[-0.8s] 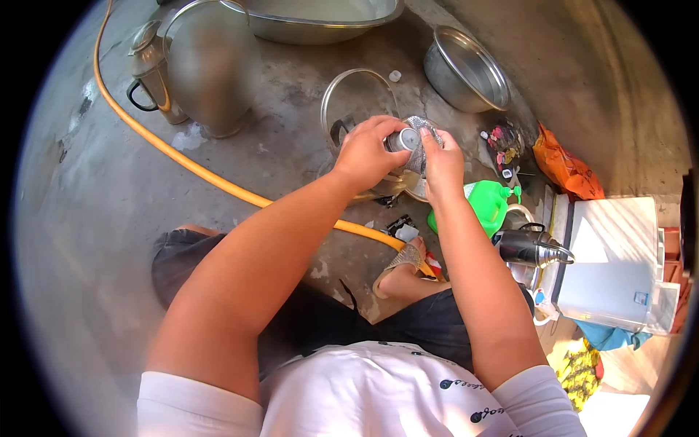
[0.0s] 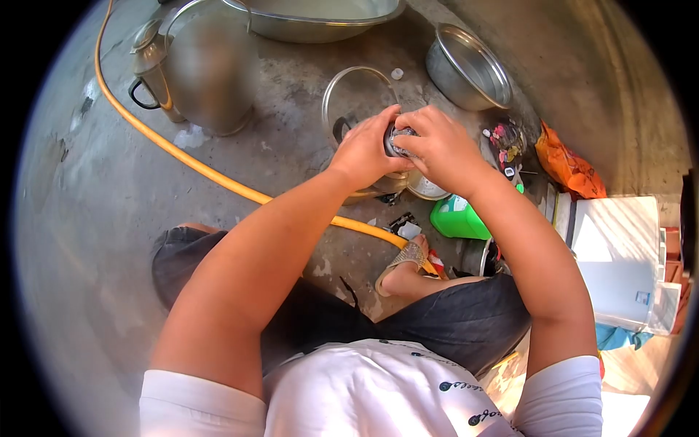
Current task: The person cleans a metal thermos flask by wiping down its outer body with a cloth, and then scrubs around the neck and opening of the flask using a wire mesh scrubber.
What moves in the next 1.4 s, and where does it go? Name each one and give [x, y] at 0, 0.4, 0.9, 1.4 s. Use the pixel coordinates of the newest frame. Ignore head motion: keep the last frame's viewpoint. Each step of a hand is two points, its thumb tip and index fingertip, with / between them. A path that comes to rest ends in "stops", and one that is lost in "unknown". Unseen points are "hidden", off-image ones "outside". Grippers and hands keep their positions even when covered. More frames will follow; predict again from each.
silver wire mesh scrubber: [401, 140] [427, 154] [434, 156] [425, 166]
left hand: [409, 161]/[396, 107] [408, 163]/[397, 109] [410, 163]/[406, 113] [406, 157]/[411, 125]
right hand: [412, 152]/[405, 141] [436, 161]/[429, 146] [434, 157]/[430, 144] [425, 170]/[417, 151]

